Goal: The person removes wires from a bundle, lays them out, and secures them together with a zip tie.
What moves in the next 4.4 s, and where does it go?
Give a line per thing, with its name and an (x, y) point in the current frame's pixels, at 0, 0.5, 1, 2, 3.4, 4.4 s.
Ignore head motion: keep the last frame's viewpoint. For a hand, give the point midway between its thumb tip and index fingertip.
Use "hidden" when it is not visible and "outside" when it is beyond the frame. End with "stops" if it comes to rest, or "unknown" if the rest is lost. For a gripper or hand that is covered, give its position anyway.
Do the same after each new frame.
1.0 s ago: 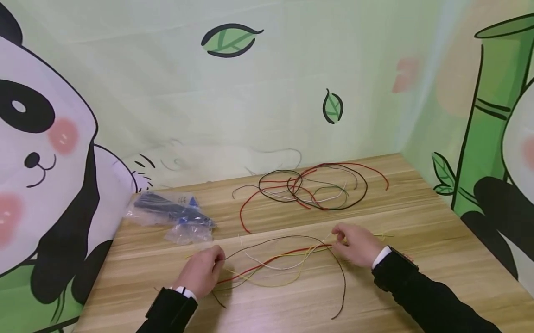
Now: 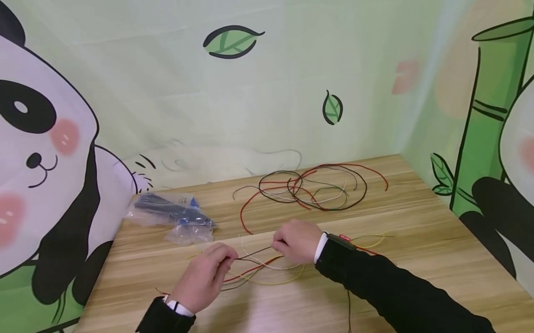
thin black wire: (265, 249) (268, 243) (269, 236) (275, 246) (278, 229) (280, 238)
left hand: (234, 253) (201, 256) (185, 250) (188, 260) (212, 261) (241, 214)
right hand: (274, 242) (309, 229) (338, 217) (344, 229) (306, 223) (257, 238)

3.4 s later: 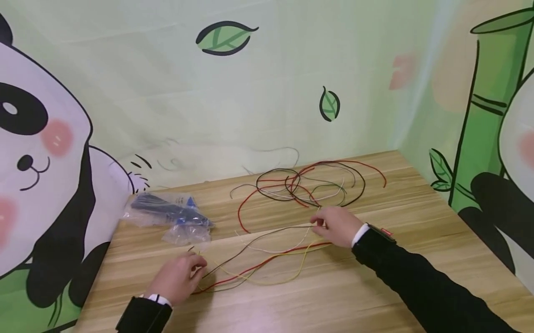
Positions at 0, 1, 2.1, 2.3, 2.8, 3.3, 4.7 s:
red wire: (268, 187) (270, 187) (272, 183) (274, 193) (275, 193) (275, 194) (282, 226)
left hand: (210, 261) (239, 213) (248, 201) (257, 216) (263, 235) (263, 250) (226, 280)
right hand: (304, 222) (255, 237) (258, 204) (255, 206) (259, 210) (265, 207) (317, 174)

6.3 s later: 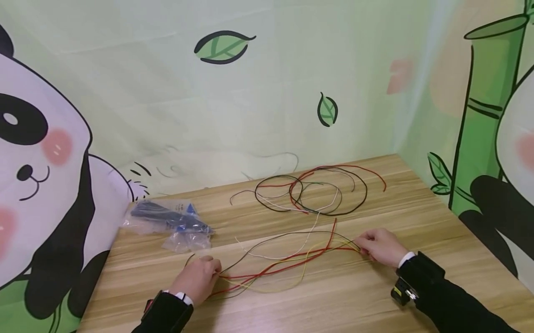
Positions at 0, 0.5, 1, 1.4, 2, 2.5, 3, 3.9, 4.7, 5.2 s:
red wire: (285, 268) (261, 272) stops
long thick black wire: (341, 214) (341, 214) (341, 214) (341, 214) (331, 213) (318, 219) (332, 237) (338, 262) (301, 261) (299, 259)
left hand: (220, 266) (233, 260) (283, 241) (279, 248) (276, 252) (270, 251) (275, 244) (304, 259) (292, 262) (285, 265)
right hand: (345, 237) (336, 221) (300, 202) (292, 200) (295, 203) (301, 204) (319, 228) (311, 260) (311, 255) (320, 245)

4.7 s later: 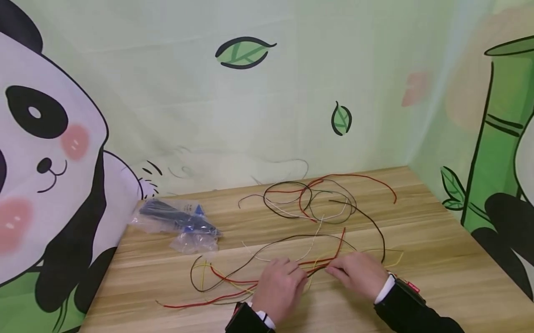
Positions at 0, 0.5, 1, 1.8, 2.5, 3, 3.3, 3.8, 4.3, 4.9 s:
long thick black wire: (329, 265) (326, 264) (319, 269) (306, 268) (301, 265) (302, 264) (302, 265) (298, 250) (288, 247) (284, 256)
left hand: (300, 269) (293, 272) (278, 281) (241, 290) (224, 291) (216, 292) (210, 294) (204, 271) (194, 256) (196, 268)
right hand: (319, 263) (329, 253) (337, 249) (352, 238) (365, 230) (382, 226) (393, 226) (393, 226) (373, 227) (364, 239)

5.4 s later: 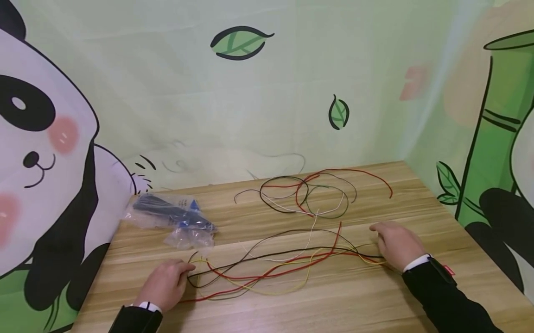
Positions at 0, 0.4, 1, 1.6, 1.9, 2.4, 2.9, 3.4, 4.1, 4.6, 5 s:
thin green wire: (324, 186) (324, 186) (324, 186) (324, 186) (324, 186) (324, 186) (324, 186) (325, 185) (310, 191) (280, 220) (276, 219)
left hand: (194, 262) (191, 280) (216, 281) (274, 226) (275, 234) (278, 249) (279, 249) (274, 244) (272, 240) (265, 223) (257, 227)
right hand: (363, 227) (390, 236) (365, 230) (322, 207) (321, 207) (318, 219) (319, 218) (321, 204) (314, 188) (280, 217) (281, 211)

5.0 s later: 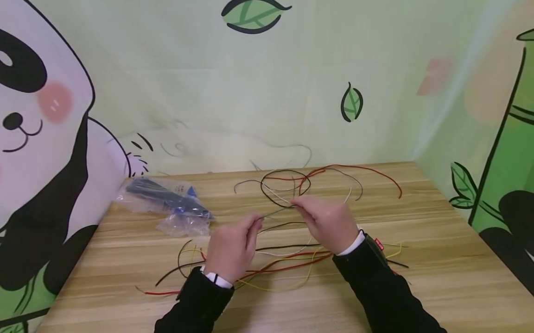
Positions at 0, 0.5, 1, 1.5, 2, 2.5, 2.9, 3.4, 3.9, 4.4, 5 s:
thin green wire: (281, 209) (273, 192) (277, 190) (280, 218) (282, 248) (283, 259) (282, 264) stops
left hand: (259, 217) (218, 201) (183, 203) (198, 224) (201, 251) (204, 262) (207, 263) (217, 258) (230, 262) stops
right hand: (287, 201) (323, 181) (352, 175) (350, 205) (346, 232) (347, 239) (354, 230) (327, 210) (286, 206) (286, 204) (307, 182)

